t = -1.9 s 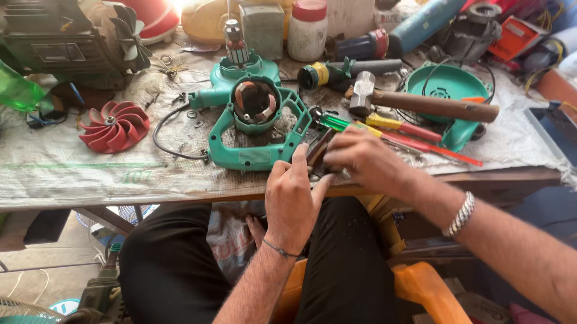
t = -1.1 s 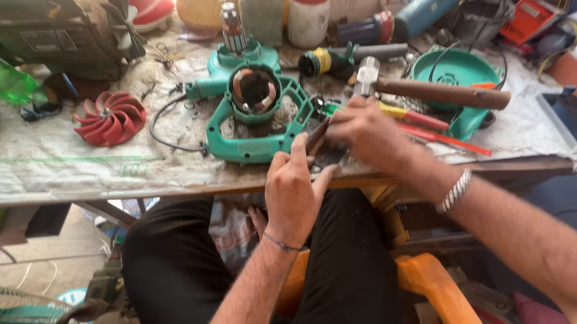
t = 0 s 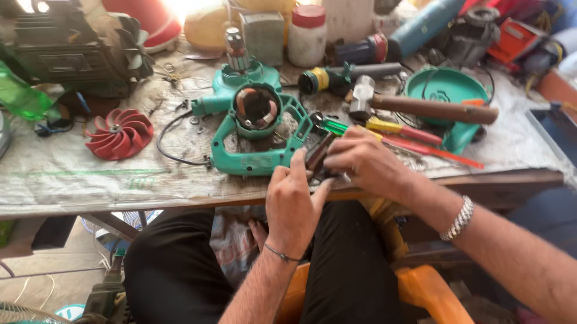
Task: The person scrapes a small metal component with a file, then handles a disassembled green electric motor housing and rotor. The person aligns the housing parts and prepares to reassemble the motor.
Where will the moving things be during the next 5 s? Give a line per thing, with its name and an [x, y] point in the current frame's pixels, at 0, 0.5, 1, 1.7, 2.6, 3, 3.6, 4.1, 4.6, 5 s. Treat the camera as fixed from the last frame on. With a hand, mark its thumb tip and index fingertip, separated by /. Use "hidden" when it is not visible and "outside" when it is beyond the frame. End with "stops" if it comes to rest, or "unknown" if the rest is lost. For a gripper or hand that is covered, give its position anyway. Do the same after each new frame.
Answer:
folded dark gray sandpaper: [318, 158] [322, 160] [317, 158] [320, 159] [326, 153] [330, 149] stops
small dark metal component: hidden hidden hidden hidden [344, 142] [343, 134] [349, 151] [351, 159] [360, 157] [357, 158]
left hand: [330, 180]/[301, 146] [331, 183]/[303, 147] [330, 182]/[302, 146] [331, 183]/[302, 147] [339, 152]/[339, 132] [340, 140]/[341, 126] [344, 158]/[336, 128] [343, 164]/[326, 130] [356, 178]/[345, 142] [352, 167]/[351, 158]
right hand: [335, 182]/[335, 164] [348, 160]/[340, 162] [346, 158]/[332, 159] [340, 166]/[325, 161] [348, 141]/[344, 136] [351, 140]/[349, 129] [356, 155]/[360, 134] [358, 158]/[359, 129] [368, 157]/[369, 132] [361, 162]/[362, 149]

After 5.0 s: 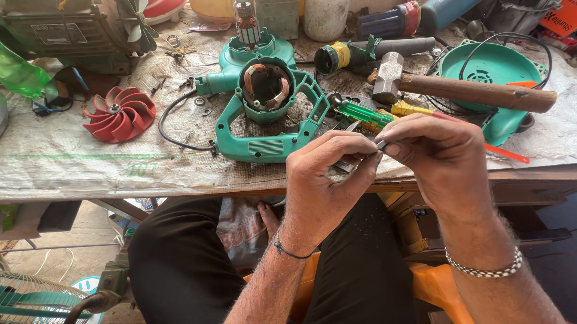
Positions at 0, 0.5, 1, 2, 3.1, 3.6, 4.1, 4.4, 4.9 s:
folded dark gray sandpaper: [348, 144] [348, 144] [348, 144] [352, 149] [343, 149] [348, 148] [352, 143] [350, 138] [361, 142]
small dark metal component: [381, 146] [372, 144] [373, 157] [368, 146] [373, 135] [372, 139] [380, 134] [380, 133] [374, 137]
left hand: [375, 157]/[375, 146] [369, 156]/[367, 145] [360, 147]/[362, 140] [355, 173]/[346, 155] [354, 168]/[332, 134] [337, 150]/[333, 149] [345, 163]/[340, 162] [340, 159]/[337, 147] [349, 162]/[348, 145]
right hand: [386, 150]/[388, 136] [378, 154]/[383, 141] [385, 159]/[385, 144] [372, 148]/[371, 137] [377, 139]/[374, 129] [379, 141]/[376, 130] [386, 135]/[384, 124] [385, 137]/[384, 124] [381, 140]/[379, 129]

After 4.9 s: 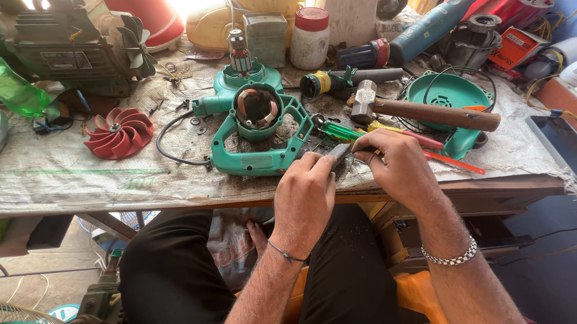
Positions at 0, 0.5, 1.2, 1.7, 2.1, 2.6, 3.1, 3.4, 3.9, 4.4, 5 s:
folded dark gray sandpaper: [338, 155] [339, 163] [327, 163] [329, 170] [327, 170] [323, 172] [323, 175] [332, 168] [327, 170] [323, 174] [323, 172]
small dark metal component: [352, 153] [356, 153] [341, 166] hidden hidden hidden hidden hidden hidden hidden hidden
left hand: [331, 176]/[330, 160] [341, 188]/[328, 152] [340, 184]/[321, 172] [335, 184]/[318, 172] [334, 183]/[300, 153] [334, 181]/[297, 145] [333, 181]/[297, 148] [332, 184]/[302, 153] [331, 182]/[305, 157] [328, 182]/[302, 153] [327, 182]/[302, 150]
right hand: [358, 155]/[357, 146] [362, 154]/[360, 146] [343, 162]/[341, 154] [339, 164]/[322, 158] [339, 165]/[320, 159] [337, 163]/[325, 165] [342, 169]/[325, 168] [349, 161]/[334, 163] [348, 170]/[328, 162] [345, 171]/[328, 168] [341, 169]/[331, 168]

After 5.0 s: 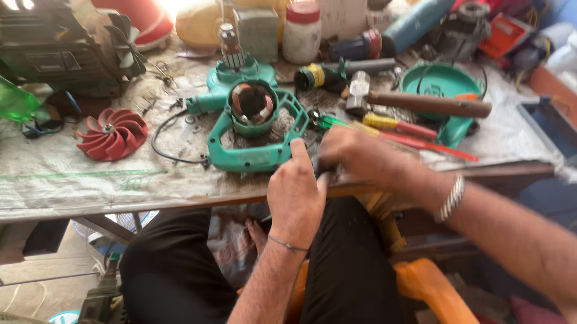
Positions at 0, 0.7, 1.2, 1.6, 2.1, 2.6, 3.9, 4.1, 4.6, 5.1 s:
folded dark gray sandpaper: [321, 166] [320, 165] [323, 161] [326, 155] [331, 145] stops
small dark metal component: hidden hidden hidden [342, 150] [339, 151] [347, 157] [349, 156] [347, 157] [353, 162] [354, 160]
left hand: [325, 175]/[299, 144] [326, 176]/[299, 147] [326, 178]/[298, 146] [338, 157]/[341, 132] [328, 153]/[335, 141] [338, 158]/[342, 149] [340, 160]/[344, 148] [339, 161]/[344, 150] [343, 164]/[347, 154] [345, 166]/[350, 151]
right hand: [338, 162]/[328, 161] [349, 156]/[336, 160] [342, 162]/[333, 159] [348, 149]/[341, 144] [347, 161]/[346, 144] [347, 163]/[354, 145] [353, 162]/[358, 148] [355, 160]/[372, 136] [362, 162]/[370, 120] [363, 157]/[369, 122]

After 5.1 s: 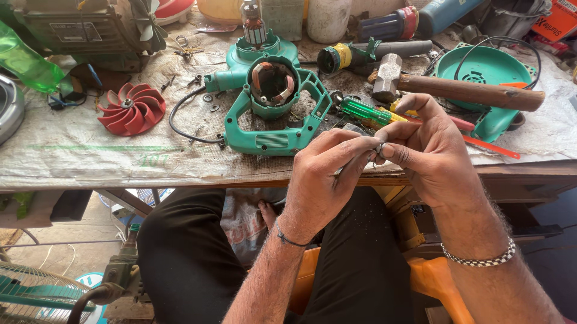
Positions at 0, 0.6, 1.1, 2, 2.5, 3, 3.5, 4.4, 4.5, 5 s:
folded dark gray sandpaper: [354, 131] [354, 131] [346, 142] [348, 144] [356, 134] [352, 139] [344, 138] [343, 138] [340, 137] [347, 140]
small dark metal component: [380, 148] [372, 140] [367, 139] [358, 139] [381, 107] [361, 130] [352, 138] [348, 140] [347, 140] hidden
left hand: [369, 154]/[377, 138] [357, 150]/[360, 135] [354, 161]/[338, 159] [355, 157]/[337, 150] [343, 153]/[346, 137] [358, 159]/[344, 152] [358, 160]/[343, 155] [355, 159]/[343, 158] [351, 157]/[344, 159] [356, 163]/[341, 161]
right hand: [389, 146]/[399, 108] [381, 139]/[408, 111] [372, 137]/[356, 118] [364, 138]/[366, 104] [387, 104]/[408, 76] [367, 129]/[375, 103] [356, 139]/[364, 102] [353, 141]/[364, 107] [353, 142]/[362, 109] [365, 132]/[362, 111]

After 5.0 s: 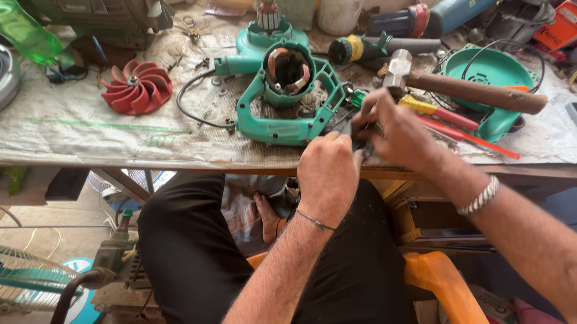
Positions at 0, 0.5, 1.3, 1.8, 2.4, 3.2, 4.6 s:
small dark metal component: hidden hidden [357, 126] [365, 127] [370, 129] [354, 129] [362, 123]
right hand: [370, 127]/[370, 106] [358, 134]/[359, 112] [361, 126]/[369, 98] [372, 126]/[378, 100] [380, 122]/[386, 96] [363, 127]/[361, 102] [370, 129]/[360, 113]

